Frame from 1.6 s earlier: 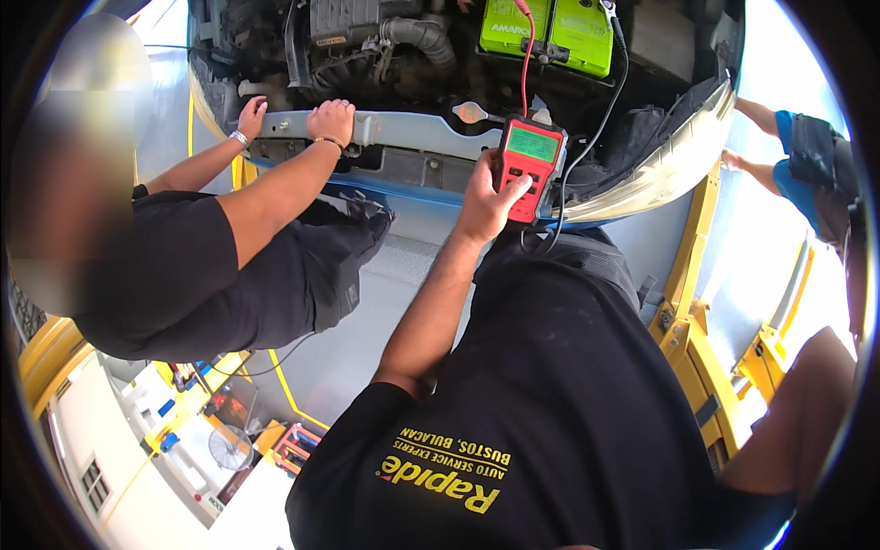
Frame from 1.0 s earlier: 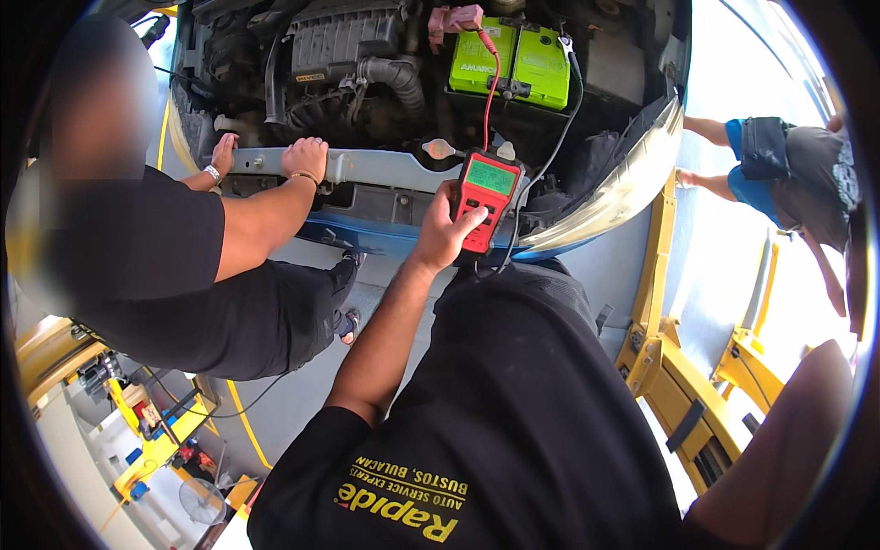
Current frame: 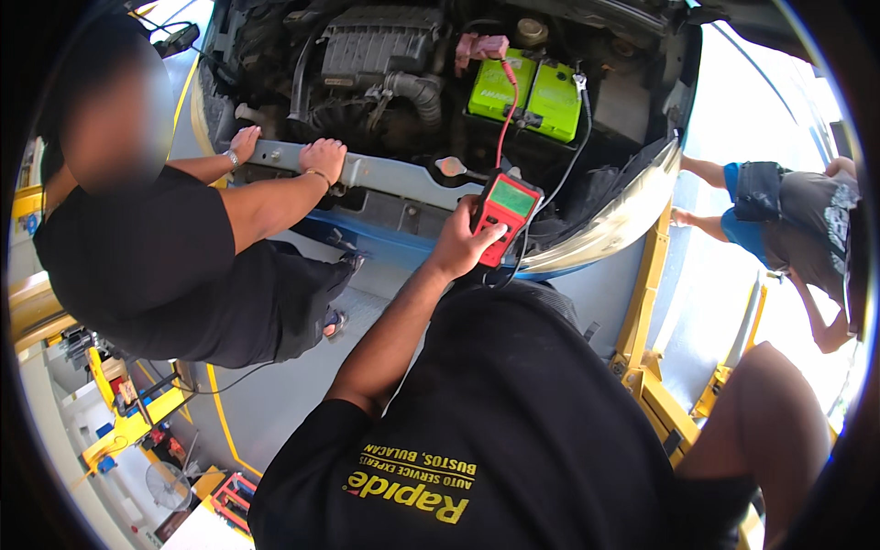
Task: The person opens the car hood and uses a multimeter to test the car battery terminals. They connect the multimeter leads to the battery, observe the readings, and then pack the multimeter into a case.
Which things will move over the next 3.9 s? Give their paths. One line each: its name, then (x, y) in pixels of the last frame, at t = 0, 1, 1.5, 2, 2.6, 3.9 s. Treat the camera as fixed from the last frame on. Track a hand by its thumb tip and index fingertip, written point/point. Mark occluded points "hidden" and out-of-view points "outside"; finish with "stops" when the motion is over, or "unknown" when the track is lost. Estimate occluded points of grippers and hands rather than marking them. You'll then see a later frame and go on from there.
red battery tester with clamp leads: (505, 217) (524, 211) (526, 203) (522, 203) (529, 202) (560, 202)
left hand: (504, 225)/(491, 204) (532, 231)/(510, 197) (533, 221)/(512, 189) (536, 219)/(507, 191) (467, 152)/(461, 146) (505, 69)/(500, 75)
right hand: (783, 295)/(796, 243) (538, 225)/(550, 189) (544, 206)/(548, 178) (544, 193)/(541, 175) (545, 203)/(538, 191) (577, 210)/(576, 194)

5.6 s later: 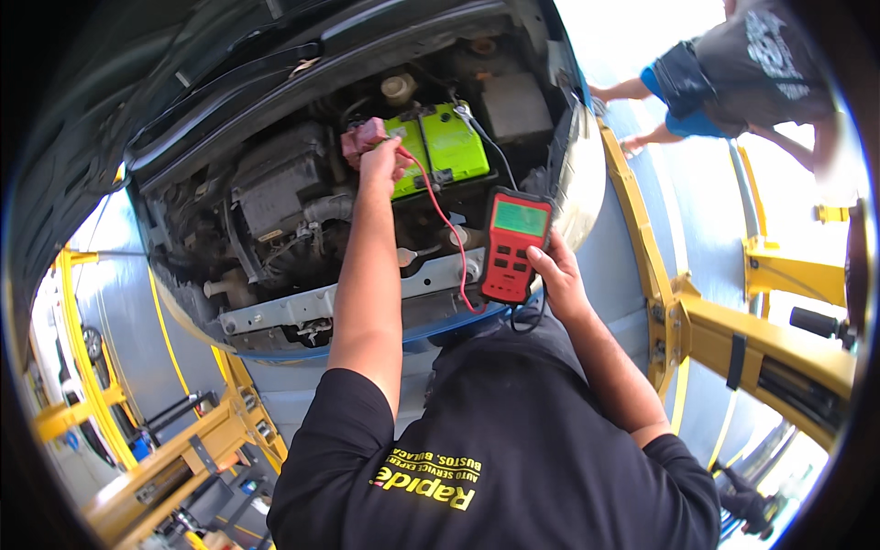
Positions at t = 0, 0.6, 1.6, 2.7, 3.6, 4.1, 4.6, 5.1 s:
red battery tester with clamp leads: (514, 246) (520, 236) (520, 247) (489, 268) (494, 427) outside outside outside
left hand: (394, 136)/(398, 144) (404, 131)/(412, 137) (411, 163)/(402, 154) (461, 265)/(448, 262) (474, 422)/(450, 422) outside outside outside
right hand: (526, 243)/(520, 226) (535, 237)/(529, 220) (537, 253)/(530, 235) (455, 132)/(470, 133) (502, 391)/(480, 373) (494, 478)/(482, 473) outside outside

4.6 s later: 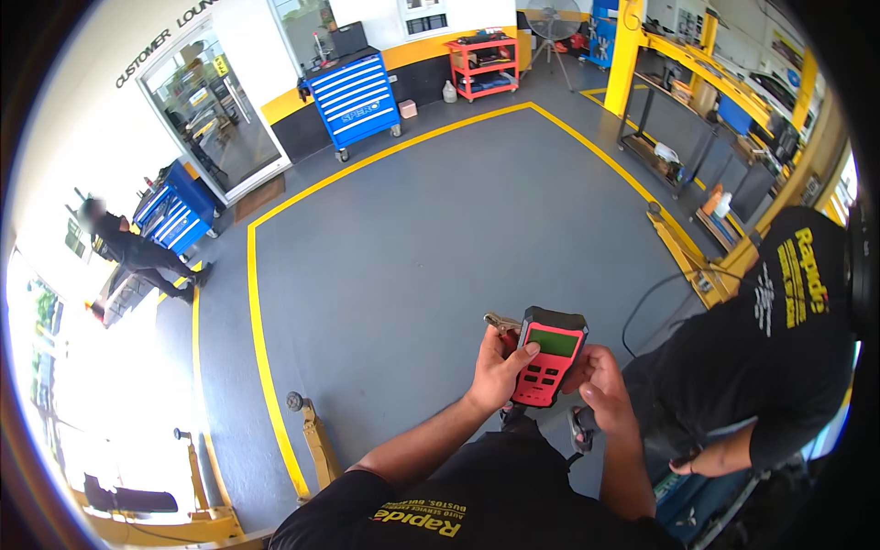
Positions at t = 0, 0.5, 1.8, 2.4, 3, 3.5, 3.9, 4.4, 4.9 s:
red battery tester with clamp leads: (547, 357) (432, 124) (383, 67) (349, 46) (338, 57) (333, 53) (324, 60) stops
black LAUNCH carrying case: (348, 40) (348, 40) (348, 40) (348, 40) (355, 35) (356, 38) (364, 52) stops
left hand: (532, 341)/(519, 326) (390, 226)/(411, 234) (363, 78)/(365, 80) (346, 45)/(347, 47) (335, 57)/(332, 60) (344, 53)/(343, 49) (327, 65)/(326, 59) (350, 56)/(350, 52) (349, 58)/(349, 53)
right hand: (578, 382)/(573, 351) (450, 134)/(444, 122) (389, 62)/(386, 69) (360, 41)/(358, 45) (352, 26)/(351, 25) (360, 29)/(359, 26) (360, 48)/(360, 46) (374, 46)/(372, 43) (374, 47)/(373, 44)

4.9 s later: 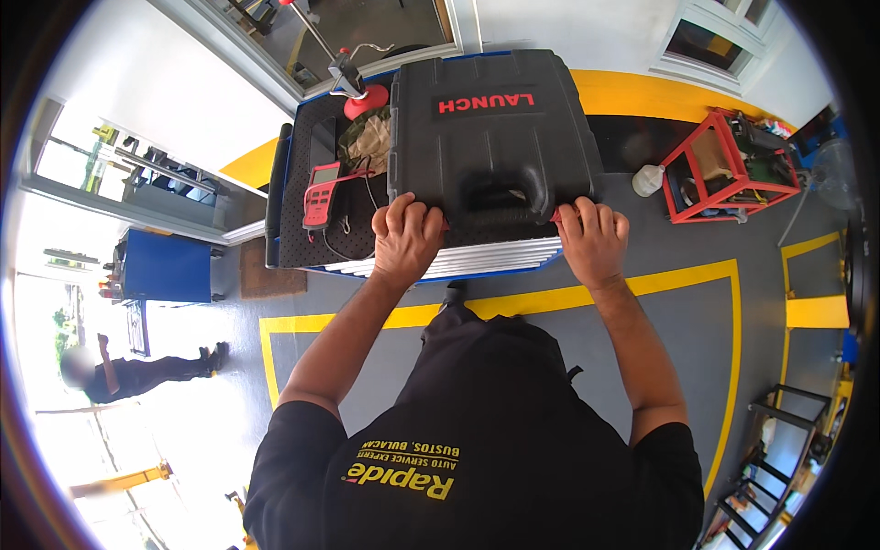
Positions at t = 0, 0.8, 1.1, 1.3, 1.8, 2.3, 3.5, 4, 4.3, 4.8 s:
black LAUNCH carrying case: (491, 142) (488, 141) (495, 141) (492, 141) (510, 139) (498, 128) (528, 189) (518, 163) stops
dark gray foam sheet: hidden hidden hidden hidden hidden (532, 186) (552, 227) (550, 194) (513, 1) (482, 79)
red-framed diagnostic tablet: hidden hidden hidden hidden hidden hidden hidden (526, 267) (526, 267) (552, 217)
clear plastic bag: hidden hidden hidden hidden hidden hidden hidden (580, 258) (580, 258) (567, 225)
left hand: (431, 228)/(437, 212) (474, 275)/(461, 268) (499, 255)/(502, 239) (500, 228)/(503, 217) (531, 148)/(528, 134) outside (498, 311)/(557, 238) (504, 239)/(537, 201) (476, 54)/(498, 2) (503, 257)/(529, 207)
right hand: (565, 217)/(564, 206) (568, 216)/(567, 202) (550, 269)/(555, 247) (545, 289)/(552, 262) (552, 222)/(546, 210) (590, 255)/(592, 252) (564, 312)/(575, 310) (587, 329)/(580, 314) (602, 339)/(618, 334) (599, 233)/(618, 232)

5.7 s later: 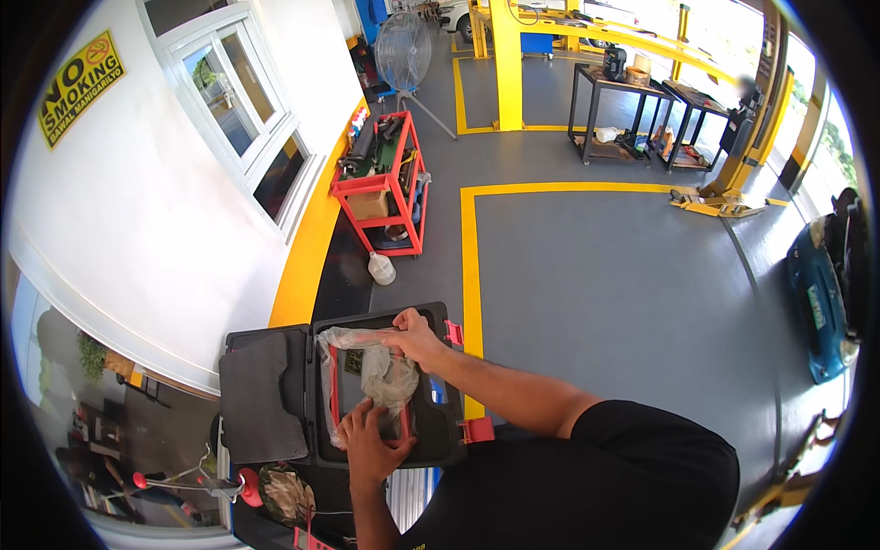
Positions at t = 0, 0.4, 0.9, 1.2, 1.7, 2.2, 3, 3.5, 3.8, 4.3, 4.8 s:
red-framed diagnostic tablet: (369, 385) (356, 387) (344, 396) (344, 375) (344, 403) (330, 420) (329, 470) (267, 499) (266, 508) (306, 516) (321, 498)
clear plastic bag: (374, 374) (364, 375) (340, 365) (361, 358) (353, 380) (356, 395) (360, 459) (331, 518) (344, 373) (353, 400) (359, 411)
left hand: (411, 443)/(383, 412) (406, 425)/(380, 394) (383, 393)/(359, 382) (359, 419)/(319, 408) (325, 432)/(305, 425) (424, 432)/(398, 421) (319, 523)/(320, 509) (298, 546)/(293, 533) outside outside outside/(309, 543)
right hand: (380, 342)/(393, 325) (387, 325)/(387, 311) (354, 307)/(348, 316) (389, 275)/(384, 278) (350, 303)/(352, 287) (328, 341)/(323, 318) (329, 351)/(326, 342) (331, 466)/(299, 442) (352, 333)/(332, 320) (370, 401)/(346, 375) (346, 398)/(339, 381)

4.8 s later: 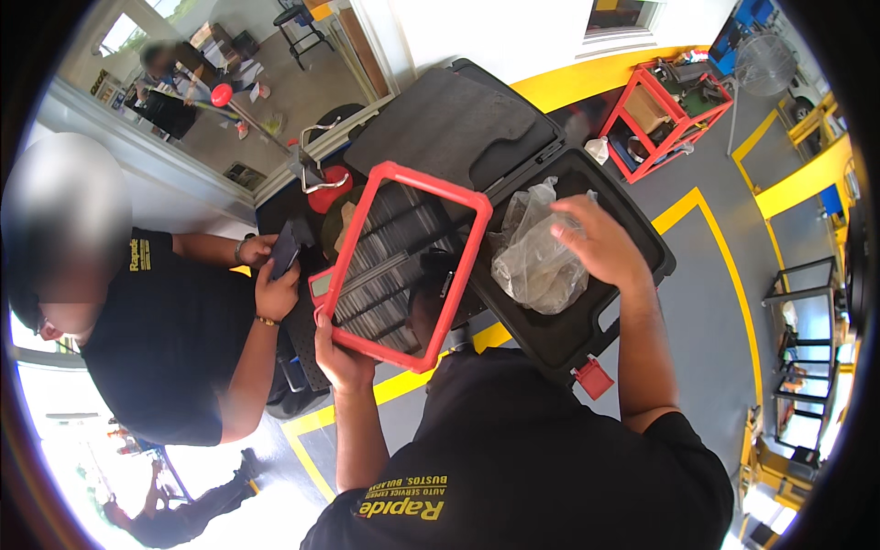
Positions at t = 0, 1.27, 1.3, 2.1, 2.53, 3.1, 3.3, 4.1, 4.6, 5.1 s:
black LAUNCH carrying case: (529, 206) (529, 206) (529, 206) (529, 206) (529, 206) (529, 206) (529, 206) (529, 206) (518, 194) (509, 203)
dark gray foam sheet: (443, 131) (484, 146) (499, 156) (555, 248) (568, 252) (549, 247) stops
red-framed diagnostic tablet: (406, 265) (334, 282) (333, 286) (364, 262) (404, 255) (629, 253) (680, 279) (645, 295) (652, 298) (656, 291)
left hand: (318, 317)/(337, 288) (262, 345)/(281, 313) (261, 351)/(279, 318) (282, 327)/(303, 292) (303, 297)/(328, 266) (469, 180)/(467, 178) (420, 133)/(383, 127) (459, 80)/(437, 73) (434, 103)/(409, 99) (494, 107)/(482, 119)
right hand: (556, 228)/(558, 205) (582, 102)/(581, 82) (601, 114)/(600, 91) (534, 273)/(544, 214) (566, 292)/(588, 228) (698, 267)/(678, 237) (719, 302)/(709, 273) (689, 313)/(678, 289) (685, 312)/(670, 287) (687, 302)/(672, 277)

